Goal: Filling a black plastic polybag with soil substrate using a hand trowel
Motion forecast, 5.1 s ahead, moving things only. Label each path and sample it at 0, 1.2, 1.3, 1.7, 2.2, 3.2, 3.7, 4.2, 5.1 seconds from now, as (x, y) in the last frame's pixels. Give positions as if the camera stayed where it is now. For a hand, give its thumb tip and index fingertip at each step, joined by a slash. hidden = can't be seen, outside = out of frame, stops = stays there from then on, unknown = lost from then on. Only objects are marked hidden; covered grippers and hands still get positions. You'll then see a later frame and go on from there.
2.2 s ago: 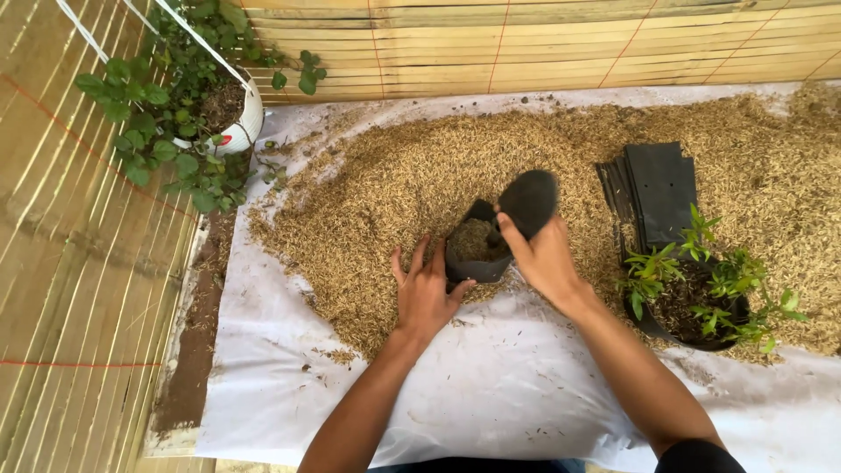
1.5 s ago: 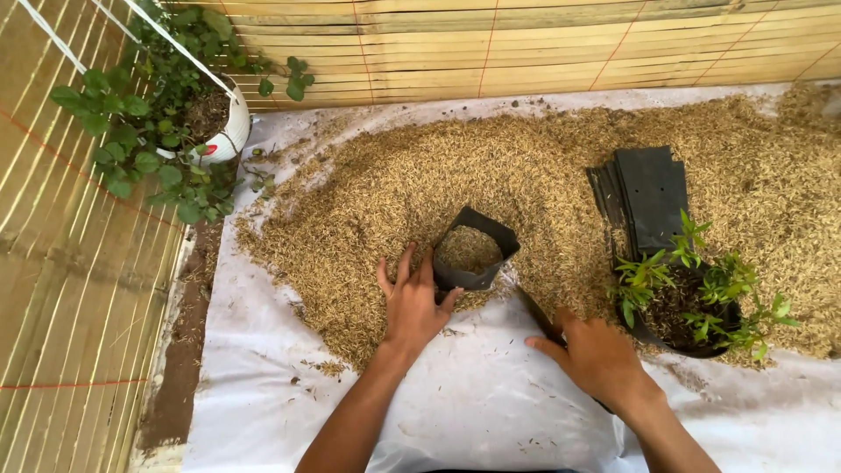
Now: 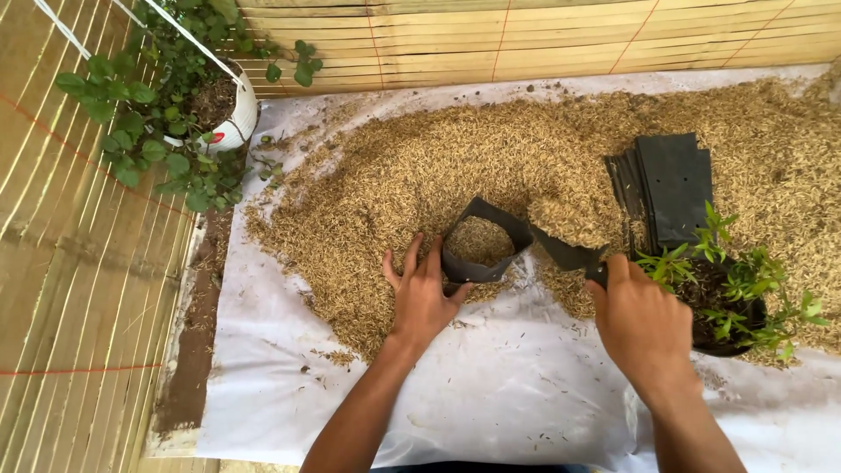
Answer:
black hand trowel: (581, 254) (508, 202) (503, 208) (516, 199) (526, 208) (516, 193) (525, 191) (528, 200) (491, 212)
right hand: (588, 282)/(613, 284) (456, 239)/(459, 217) (459, 243)/(456, 221) (502, 199)/(517, 194) (525, 202)/(531, 196) (513, 189)/(516, 180) (521, 185)/(522, 175) (524, 197)/(525, 184) (485, 211)/(487, 205)

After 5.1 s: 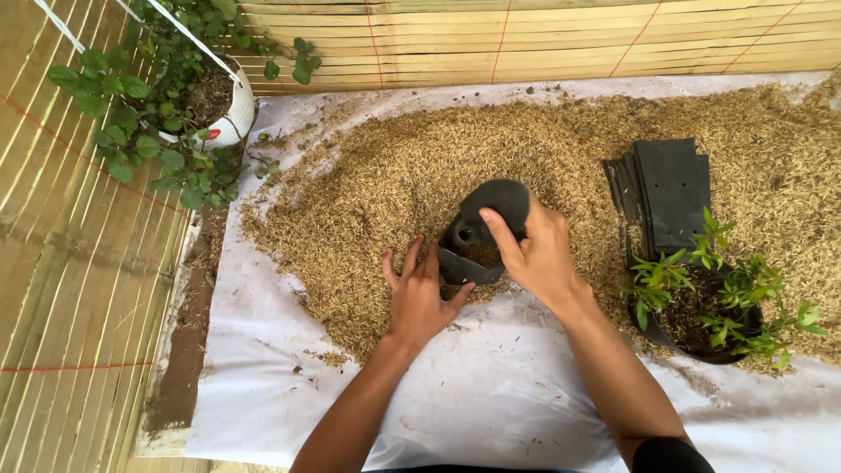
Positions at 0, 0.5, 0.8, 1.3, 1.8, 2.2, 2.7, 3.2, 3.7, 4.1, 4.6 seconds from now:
black hand trowel: (489, 214) (516, 204) (538, 196) (499, 212) (522, 191) (561, 218) (512, 220) (508, 194) (542, 214) (518, 207) (527, 198)
right hand: (483, 213)/(485, 207) (516, 206)/(511, 199) (541, 188)/(536, 185) (495, 205)/(493, 201) (519, 186)/(513, 184) (565, 211)/(558, 206) (499, 219)/(503, 214) (499, 193)/(497, 189) (536, 210)/(529, 215) (503, 205)/(505, 207) (518, 191)/(513, 195)

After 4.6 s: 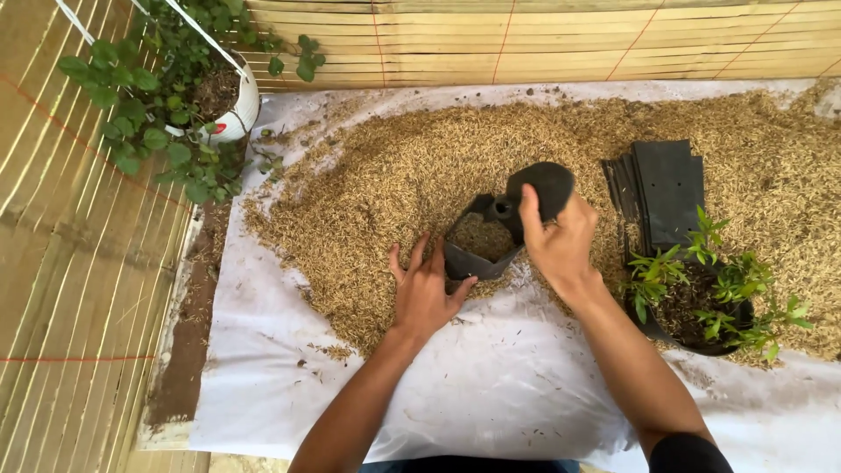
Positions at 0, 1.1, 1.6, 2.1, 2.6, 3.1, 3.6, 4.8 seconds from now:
black hand trowel: (532, 194) (531, 198) (568, 217) (563, 317) (559, 265) (583, 247) (539, 265) (546, 240)
right hand: (523, 187)/(518, 191) (526, 197)/(520, 197) (529, 219)/(527, 219) (574, 353)/(576, 324) (565, 295)/(560, 269) (595, 290)/(591, 259) (539, 291)/(537, 267) (551, 273)/(550, 248)

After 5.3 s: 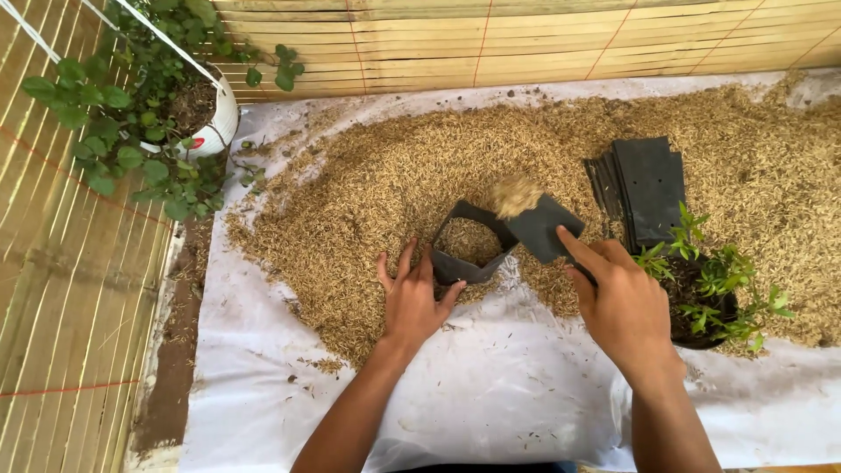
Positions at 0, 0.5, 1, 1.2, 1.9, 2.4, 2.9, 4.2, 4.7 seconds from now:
black hand trowel: (549, 233) (518, 176) (514, 198) (534, 190) (525, 188) (510, 190) (525, 215) (526, 197) (493, 208)
left hand: (465, 283)/(427, 249) (466, 282)/(428, 245) (466, 282)/(428, 247) (465, 281)/(428, 246) (465, 282)/(428, 248) (465, 284)/(430, 247) (465, 283)/(430, 245) (441, 258)/(419, 228) (424, 264)/(432, 229)
right hand: (573, 271)/(562, 237) (466, 224)/(457, 193) (492, 216)/(498, 199) (517, 199)/(536, 197) (510, 196)/(518, 205) (497, 198)/(492, 201) (529, 231)/(530, 243) (520, 206)/(517, 229) (495, 216)/(484, 215)

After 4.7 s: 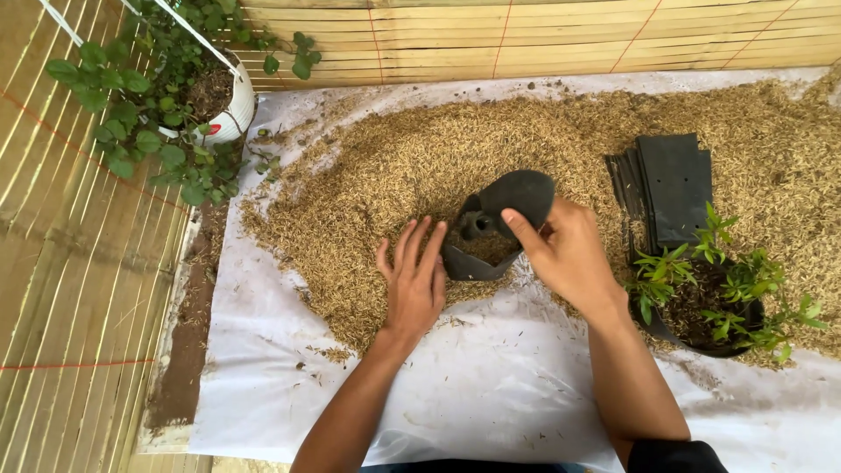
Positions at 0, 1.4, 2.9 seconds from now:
left hand: (435, 260)/(445, 225) (447, 266)/(440, 262) (473, 277)/(442, 243)
right hand: (510, 214)/(498, 212) (506, 207)/(500, 218) (504, 217)/(504, 235)

